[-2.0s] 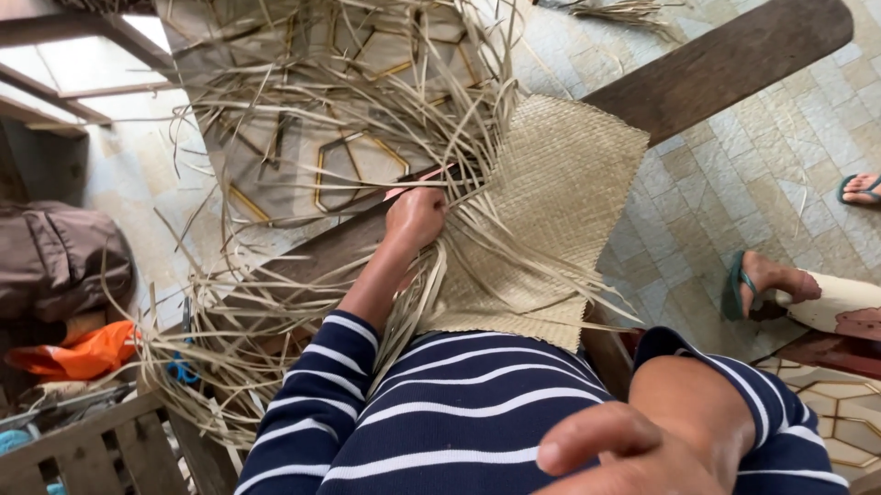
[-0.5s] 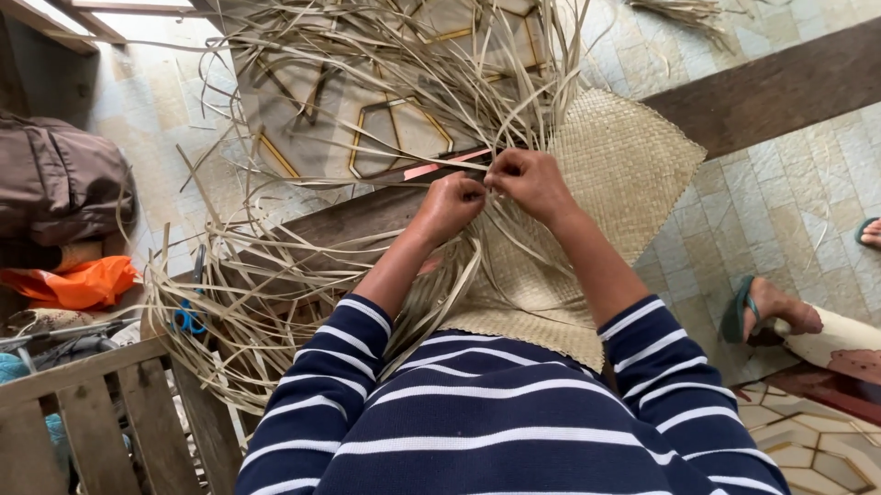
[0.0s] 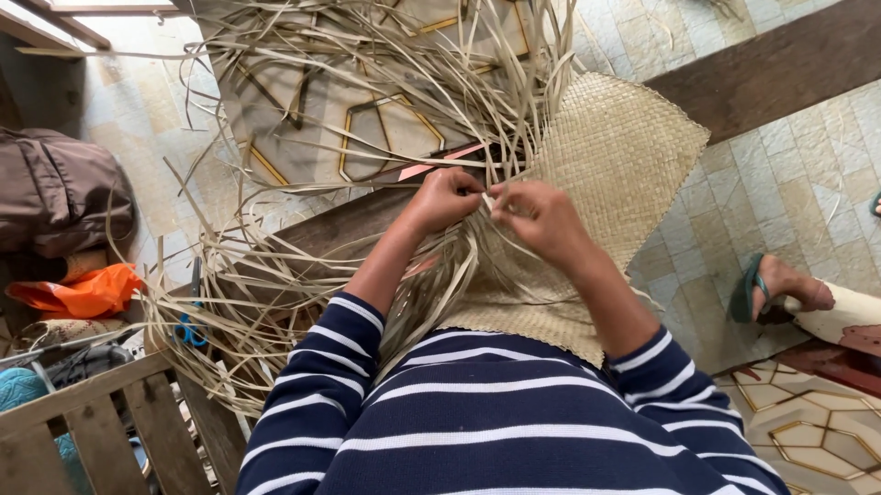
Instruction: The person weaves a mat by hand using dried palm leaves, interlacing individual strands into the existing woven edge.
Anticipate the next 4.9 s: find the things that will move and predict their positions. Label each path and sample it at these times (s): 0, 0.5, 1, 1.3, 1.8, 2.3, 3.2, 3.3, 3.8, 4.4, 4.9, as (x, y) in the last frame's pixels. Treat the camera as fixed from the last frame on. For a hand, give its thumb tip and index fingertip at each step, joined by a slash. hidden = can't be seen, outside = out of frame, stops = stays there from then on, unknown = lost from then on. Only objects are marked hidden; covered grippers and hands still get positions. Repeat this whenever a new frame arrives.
woven palm leaf mat: (585, 213) (587, 214) (586, 211) (590, 211) (591, 210) (591, 213) (593, 220) (592, 222) (593, 220) (594, 222) (601, 225)
bunch of dried palm leaf strands: (498, 195) (505, 189) (502, 200) (506, 194) (508, 174) (509, 162) (518, 182) (537, 161) (526, 154) (524, 147) (544, 178)
left hand: (481, 200)/(486, 194) (483, 197)/(489, 190) (471, 194)/(478, 199) (494, 191)/(489, 189) (499, 189)/(496, 186) (493, 189)/(495, 183) (500, 183)/(502, 179) (502, 183)/(504, 177) (510, 190)/(505, 188) (509, 187)/(502, 193) (519, 186)/(515, 185)
right hand: (488, 219)/(496, 214) (512, 185)/(517, 189) (500, 220)/(504, 213) (506, 214)/(507, 207) (508, 180)/(506, 182) (510, 179)/(519, 189) (525, 206)/(536, 212) (556, 171)/(567, 174) (525, 158)/(529, 182) (516, 160)/(520, 167) (525, 222)/(530, 214)

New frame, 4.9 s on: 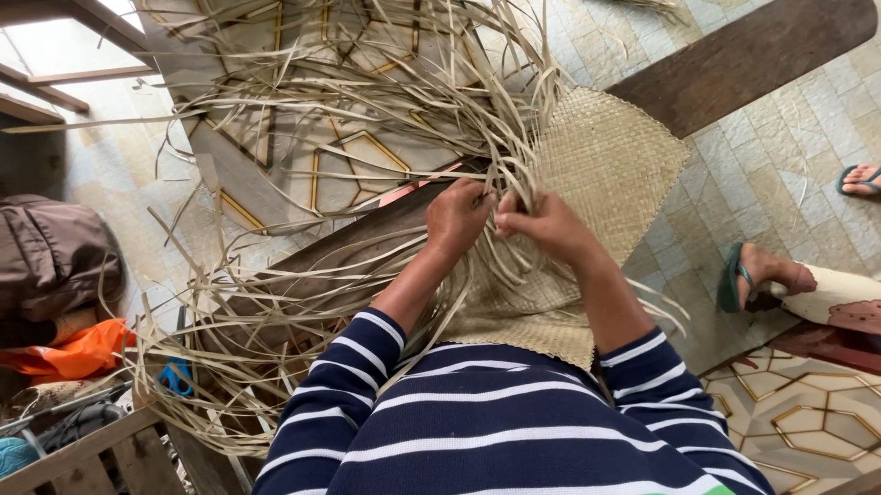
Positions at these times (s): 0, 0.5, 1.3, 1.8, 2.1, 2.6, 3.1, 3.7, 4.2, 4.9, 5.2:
bunch of dried palm leaf strands: (512, 182) (513, 178) (504, 155) (515, 187) (513, 183) (510, 177) (516, 164) (510, 158) (522, 175) (527, 170) (527, 154)
left hand: (491, 192)/(488, 192) (488, 190)/(487, 193) (496, 195)/(484, 197) (495, 194)/(495, 200) (496, 188)/(495, 199) (489, 189)/(491, 187) (501, 193)/(492, 191) (502, 194)/(501, 185) (501, 194)/(504, 192) (512, 179)/(512, 176) (508, 184)/(508, 181)
right hand: (497, 224)/(501, 217) (497, 214)/(498, 209) (495, 169)/(506, 189) (499, 233)/(504, 232) (501, 240)/(508, 243) (491, 212)/(503, 211) (505, 179)/(511, 180) (497, 189)/(501, 182) (512, 216)/(522, 212) (519, 199)/(521, 201) (528, 165)/(539, 183)

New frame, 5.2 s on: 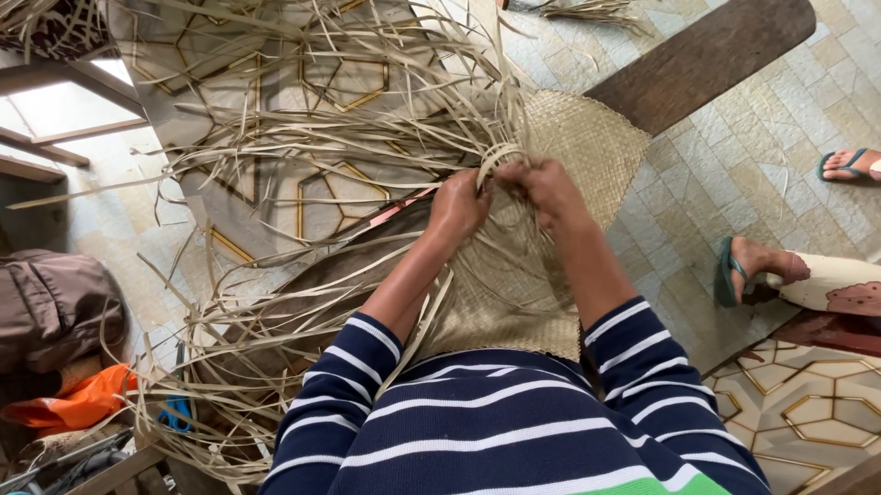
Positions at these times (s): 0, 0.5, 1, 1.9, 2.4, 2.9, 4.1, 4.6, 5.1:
bunch of dried palm leaf strands: (500, 159) (493, 159) (497, 166) (506, 158) (479, 184) (505, 245) (473, 208) (465, 202) (461, 189)
left hand: (487, 191)/(487, 188) (483, 186)/(489, 179) (487, 194)/(483, 199) (471, 148)/(472, 154) (335, 60)/(349, 56) (333, 25)/(331, 37) (449, 217)/(452, 213) (371, 244)/(367, 249) (459, 202)/(453, 209)
right hand: (500, 169)/(512, 185) (487, 189)/(497, 183) (499, 196)/(503, 191) (501, 241)/(501, 241) (546, 254)/(547, 269) (593, 274)/(608, 297) (470, 206)/(468, 203) (469, 205)/(471, 200) (448, 197)/(452, 190)

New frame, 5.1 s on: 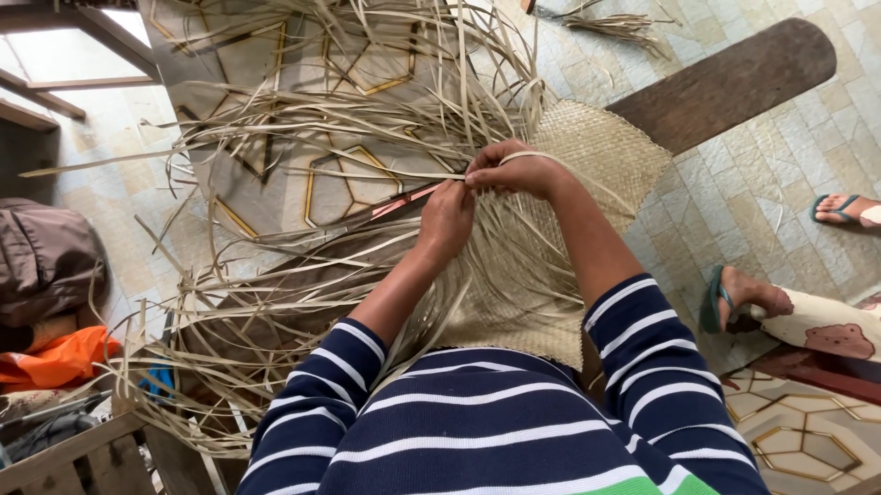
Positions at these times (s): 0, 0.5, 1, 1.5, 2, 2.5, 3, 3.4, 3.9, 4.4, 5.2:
bunch of dried palm leaf strands: (479, 179) (489, 148) (485, 168) (499, 161) (494, 121) (500, 153) (485, 152) (474, 157) (481, 171) (483, 178) (477, 182)
left hand: (474, 193)/(468, 198) (470, 193)/(467, 205) (480, 196)/(477, 186) (487, 181)/(497, 171) (491, 48)/(480, 19) (499, 200)/(504, 203) (472, 175)/(473, 173) (334, 117)/(331, 115) (470, 195)/(453, 191) (451, 204)/(443, 198) (461, 198)/(455, 199)
right hand: (466, 184)/(471, 179) (512, 104)/(526, 73) (505, 187)/(505, 184) (506, 177)/(506, 169) (504, 177)/(509, 177) (501, 181)/(506, 175) (500, 184)/(501, 176) (497, 185)/(501, 180) (498, 183)/(500, 166) (512, 176)/(522, 165) (491, 183)/(511, 170)

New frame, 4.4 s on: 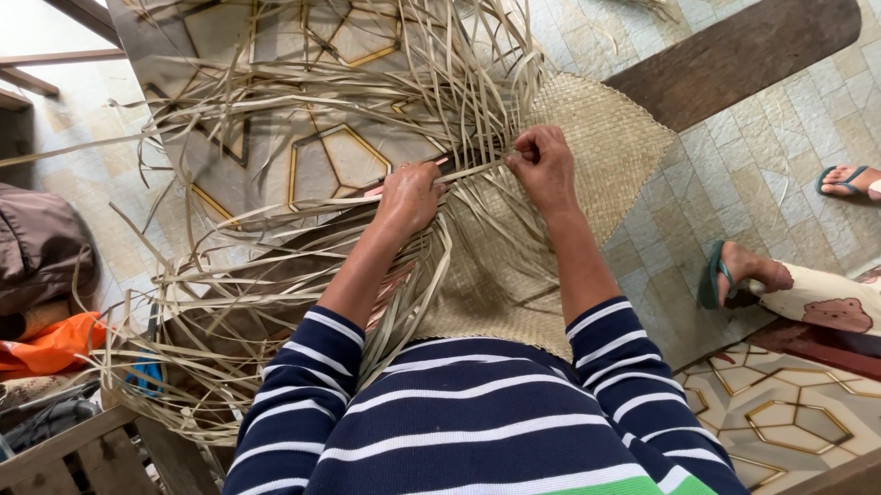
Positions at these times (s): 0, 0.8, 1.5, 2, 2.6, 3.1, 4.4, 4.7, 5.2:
bunch of dried palm leaf strands: (479, 162) (472, 166) (473, 160) (464, 151) (471, 181) (472, 178) (484, 125) (474, 141) (484, 161)
left hand: (445, 190)/(436, 184) (455, 184)/(449, 185) (454, 182)/(451, 182) (455, 176)/(462, 173) (460, 179)/(465, 176) (463, 179)/(467, 178) (465, 176)/(459, 177) (465, 174)/(465, 167) (471, 180)/(468, 169)
right hand: (509, 159)/(520, 148) (487, 168)/(508, 153) (476, 168)/(510, 139) (459, 153)/(464, 148) (465, 205)/(471, 203) (471, 202)/(486, 207) (483, 74)/(482, 62) (465, 162)/(472, 156) (477, 161)/(485, 150)

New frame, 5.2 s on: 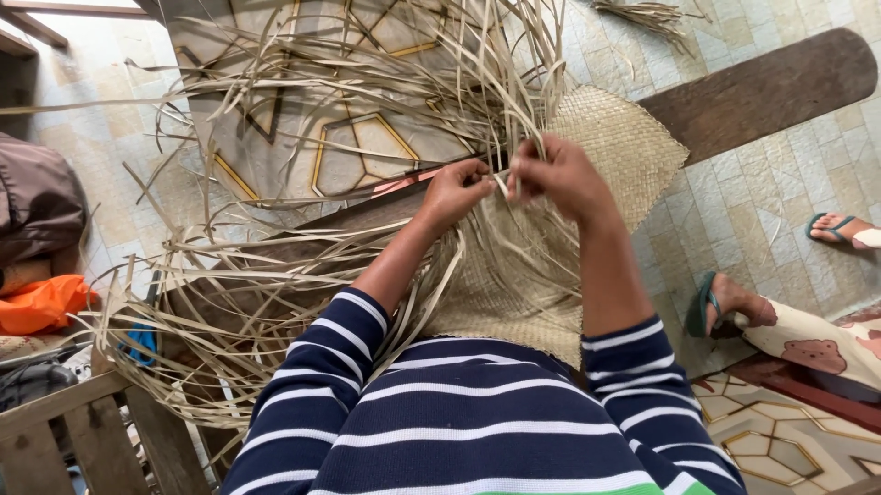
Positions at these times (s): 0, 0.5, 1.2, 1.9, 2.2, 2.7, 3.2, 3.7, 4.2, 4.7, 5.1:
bunch of dried palm leaf strands: (512, 168) (513, 172) (543, 128) (522, 162) (546, 153) (526, 156) (522, 130) (525, 155) (529, 157) (522, 155) (513, 136)
left hand: (495, 186)/(492, 174) (496, 177)/(496, 176) (495, 184)/(488, 195) (498, 181)/(501, 168) (502, 176)/(505, 163) (501, 168)/(504, 174) (509, 177)/(491, 189) (505, 181)/(507, 181) (507, 167)/(510, 162) (503, 167)/(506, 171) (502, 173)/(499, 180)
right hand: (510, 167)/(517, 157) (505, 200)/(514, 206) (535, 93)/(542, 98) (519, 179)/(524, 172) (538, 182)/(544, 166) (515, 159)/(515, 160) (527, 128)/(522, 102) (528, 185)/(531, 191) (518, 183)/(536, 183) (518, 178)/(517, 187) (521, 130)/(521, 136)

